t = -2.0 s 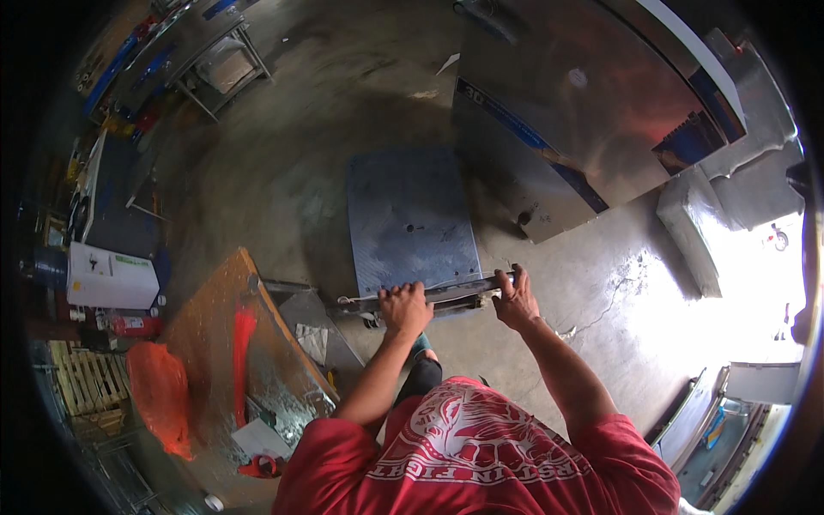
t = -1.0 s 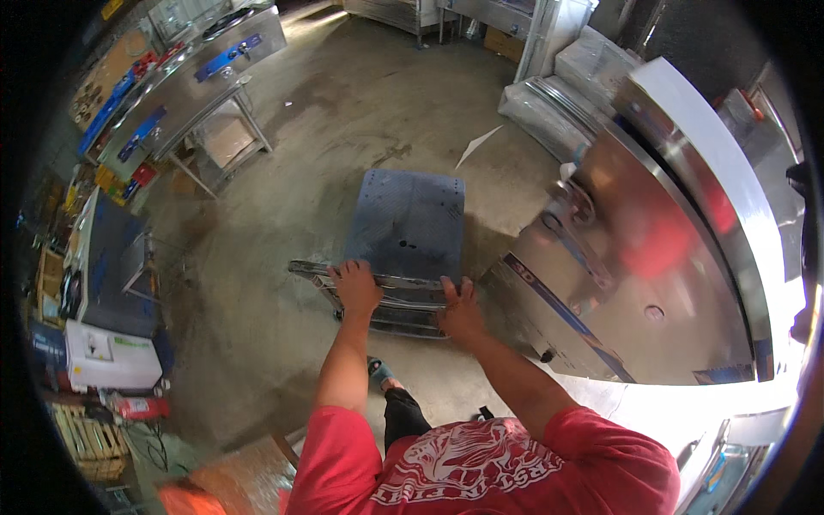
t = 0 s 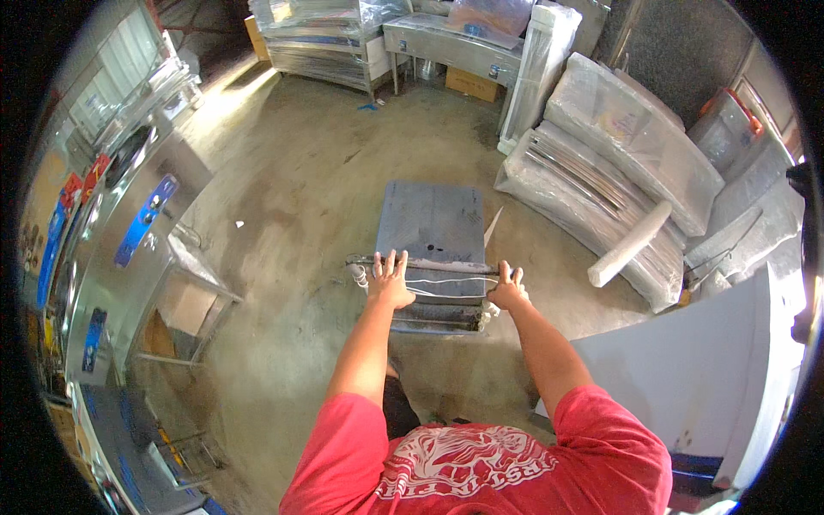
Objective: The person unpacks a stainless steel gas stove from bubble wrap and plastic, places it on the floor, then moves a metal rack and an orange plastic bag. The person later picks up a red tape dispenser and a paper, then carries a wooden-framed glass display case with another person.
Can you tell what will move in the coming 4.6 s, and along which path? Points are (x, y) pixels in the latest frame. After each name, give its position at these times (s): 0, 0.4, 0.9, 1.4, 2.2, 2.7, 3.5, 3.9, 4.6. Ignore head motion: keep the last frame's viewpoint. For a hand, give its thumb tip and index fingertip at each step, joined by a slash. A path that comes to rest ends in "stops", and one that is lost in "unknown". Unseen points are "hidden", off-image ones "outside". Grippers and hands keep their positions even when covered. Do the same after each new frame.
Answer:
blue-gray platform cart: (431, 247) (417, 161) (447, 102) (449, 110) (445, 107) (423, 103) stops
left hand: (406, 297)/(404, 252) (384, 218)/(376, 193) (410, 122)/(409, 99) (439, 142)/(438, 145) (443, 107)/(447, 108) (428, 81)/(431, 75) (382, 240)/(385, 235) (426, 462)/(436, 460) (381, 495)/(384, 489)
right hand: (489, 297)/(504, 262) (465, 193)/(477, 167) (458, 154)/(458, 146) (493, 145)/(509, 142) (353, 218)/(350, 231) (315, 207)/(312, 219) (282, 383)/(283, 393) (257, 364)/(258, 367) outside

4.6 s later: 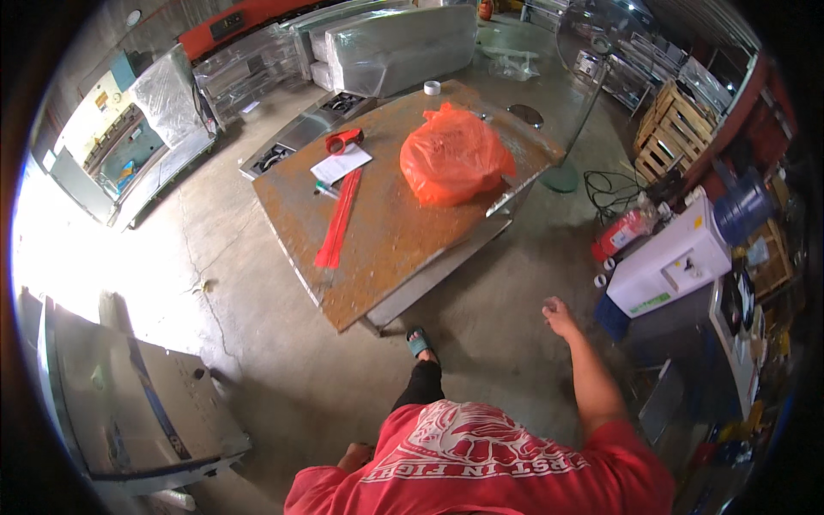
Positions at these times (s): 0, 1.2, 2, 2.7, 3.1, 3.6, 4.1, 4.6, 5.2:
filled orange plastic bag: (453, 157) (452, 158) (439, 248) (417, 444) outside outside outside (132, 505) (101, 423)
left hand: (375, 446)/(373, 445) (428, 195)/(427, 201) (388, 317)/(386, 314) (455, 490)/(450, 487) outside outside outside (155, 503)/(158, 500) (116, 450)/(123, 451)
right hand: (544, 310)/(546, 304) (471, 155)/(458, 149) (466, 215)/(450, 208) (391, 360)/(367, 381) (318, 425)/(308, 450) (287, 484)/(273, 493) outside/(214, 513) (186, 488)/(183, 475) (141, 431)/(144, 424)

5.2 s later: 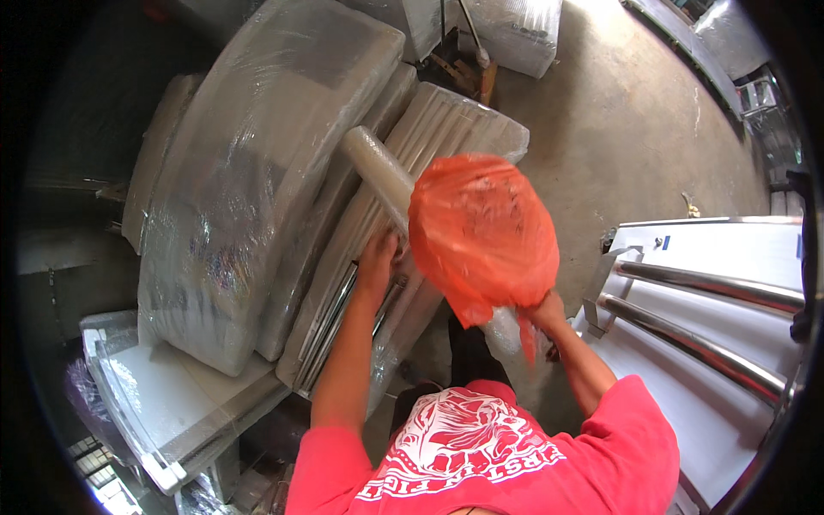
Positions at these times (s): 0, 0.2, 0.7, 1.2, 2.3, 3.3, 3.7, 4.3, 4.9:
filled orange plastic bag: (483, 234) (464, 139) (430, 108) (436, 122) (476, 232) hidden hidden hidden hidden
worn brown-topped work table: (744, 428) (744, 428) (744, 428) (744, 428) (744, 428) (744, 428) (744, 428) (763, 401) (752, 400)
left hand: (393, 245)/(393, 241) (384, 343)/(375, 342) (379, 442)/(376, 446) (377, 424)/(373, 426) (412, 394)/(409, 389) (650, 438)/(650, 429) (687, 402)/(687, 392) (745, 369)/(739, 362) (739, 380)/(735, 369)
right hand: (519, 309)/(528, 296) (505, 236)/(514, 222) (470, 187)/(483, 172) (472, 204)/(484, 188) (523, 465)/(525, 460) (562, 511)/(559, 510) (653, 460)/(648, 460) (719, 421)/(711, 421) (712, 432)/(706, 431)

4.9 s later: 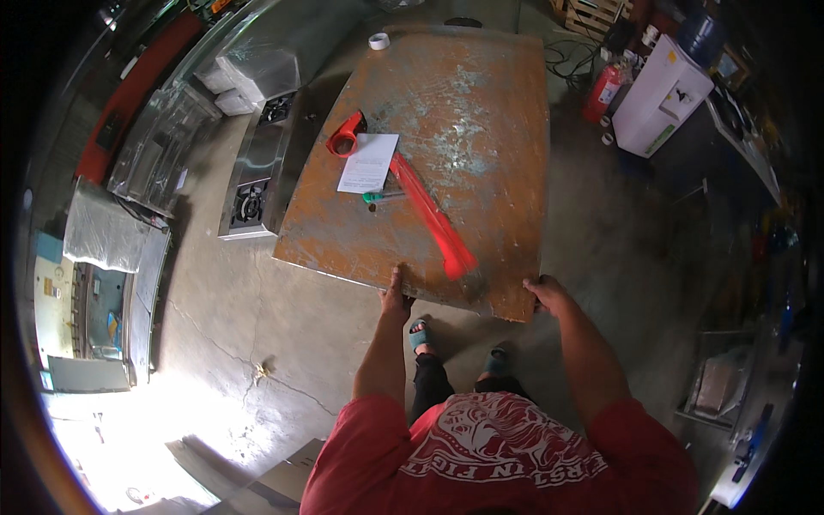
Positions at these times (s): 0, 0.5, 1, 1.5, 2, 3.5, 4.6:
worn brown-topped work table: (431, 167) (443, 211) (438, 199) stops
red tape dispenser: (345, 136) (345, 136) (345, 136) (345, 136) (345, 136) (667, 319) (779, 259)
white printed paper: (368, 164) (368, 164) (368, 164) (395, 220) (390, 259) (636, 357) (761, 286)
pack of red cable ties: (431, 216) (431, 216) (441, 274) (446, 268) (542, 296) (645, 435) (756, 370)
clear tube with green cap: (382, 197) (382, 197) (404, 262) (410, 243) (378, 241) (648, 347) (767, 273)
left hand: (396, 270)/(388, 272) (411, 347)/(409, 350) (402, 269)/(394, 234) (406, 261)/(408, 250) (377, 265)/(382, 245) (641, 361)/(651, 346) (767, 278)/(770, 271)
right hand: (524, 280)/(525, 286) (540, 353)/(545, 349) (477, 325)/(493, 303) (474, 325)/(490, 315) (554, 347)/(551, 347) (613, 458)/(610, 456) (733, 393)/(728, 395)

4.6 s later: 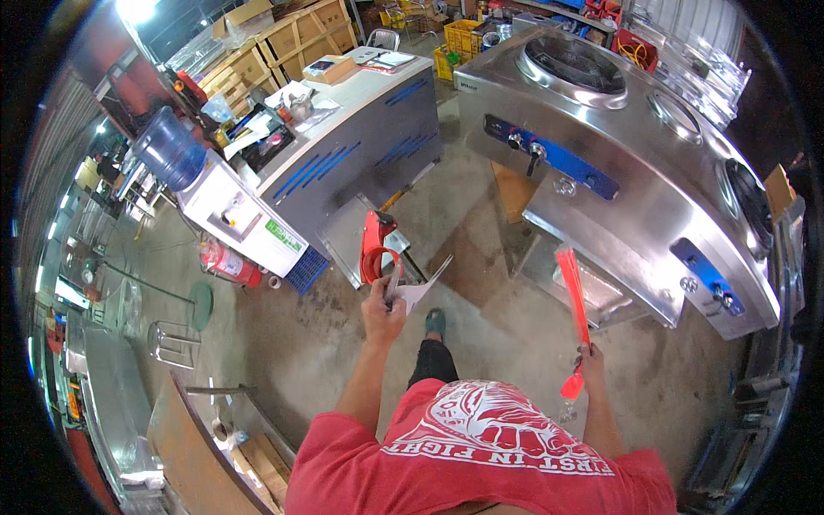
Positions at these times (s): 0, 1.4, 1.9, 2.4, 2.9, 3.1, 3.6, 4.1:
red tape dispenser: (377, 248) (348, 91) (351, 92) (351, 92) (351, 92) (351, 92) hidden hidden
white printed paper: (421, 287) (362, 121) (402, 125) (486, 203) (520, 281) (548, 330) (515, 358) (577, 379)
pack of red cable ties: (575, 312) (520, 271) (516, 264) (512, 210) (505, 266) (536, 320) (530, 344) (599, 382)
clear tube with green cap: (393, 285) (346, 105) (385, 109) (469, 182) (391, 208) (328, 160) hidden hidden
left hand: (395, 297)/(392, 279) (351, 104)/(342, 104) (393, 117)/(395, 117) (474, 193)/(483, 196) (398, 206)/(391, 212) (333, 160)/(329, 166) (413, 204)/(410, 202) (568, 338)/(562, 337)
right hand: (583, 346)/(578, 354) (529, 295)/(527, 304) (526, 285)/(523, 295) (510, 232)/(501, 239) (526, 284)/(531, 292) (535, 343)/(543, 350) (515, 354)/(511, 363) (566, 390)/(561, 388)

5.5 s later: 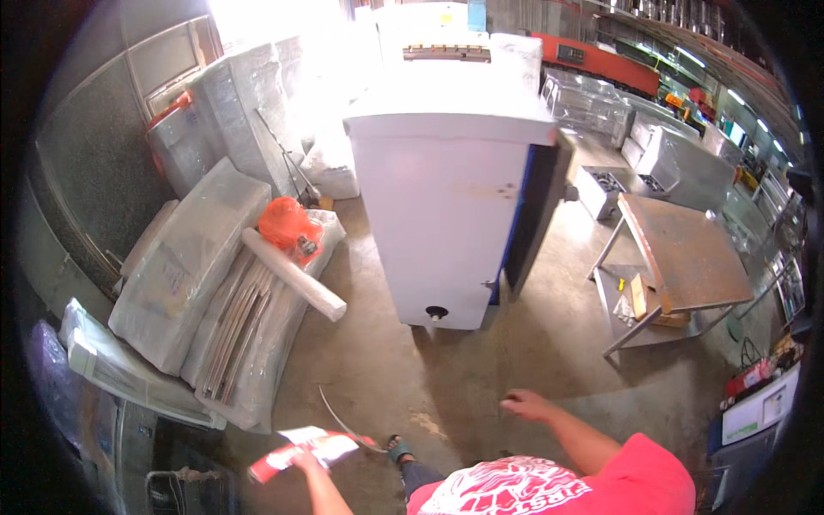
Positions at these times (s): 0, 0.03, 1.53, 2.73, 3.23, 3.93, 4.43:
white printed paper: (319, 444) (301, 429) hidden hidden hidden hidden hidden
pack of red cable ties: (286, 458) (270, 443) hidden hidden hidden hidden hidden
white tape roll: hidden hidden (699, 166) (711, 249) (678, 233) (615, 94) (619, 129)
left hand: (300, 447)/(298, 446) (281, 429)/(280, 427) (567, 223)/(563, 227) (615, 172)/(613, 175) (616, 164)/(617, 166) (556, 146)/(555, 148) (587, 140)/(585, 143)
right hand: (505, 411)/(506, 406) (510, 405)/(513, 400) (626, 177)/(628, 181) (705, 229)/(712, 239) (674, 222)/(677, 223) (605, 123)/(606, 126) (617, 181)/(616, 186)

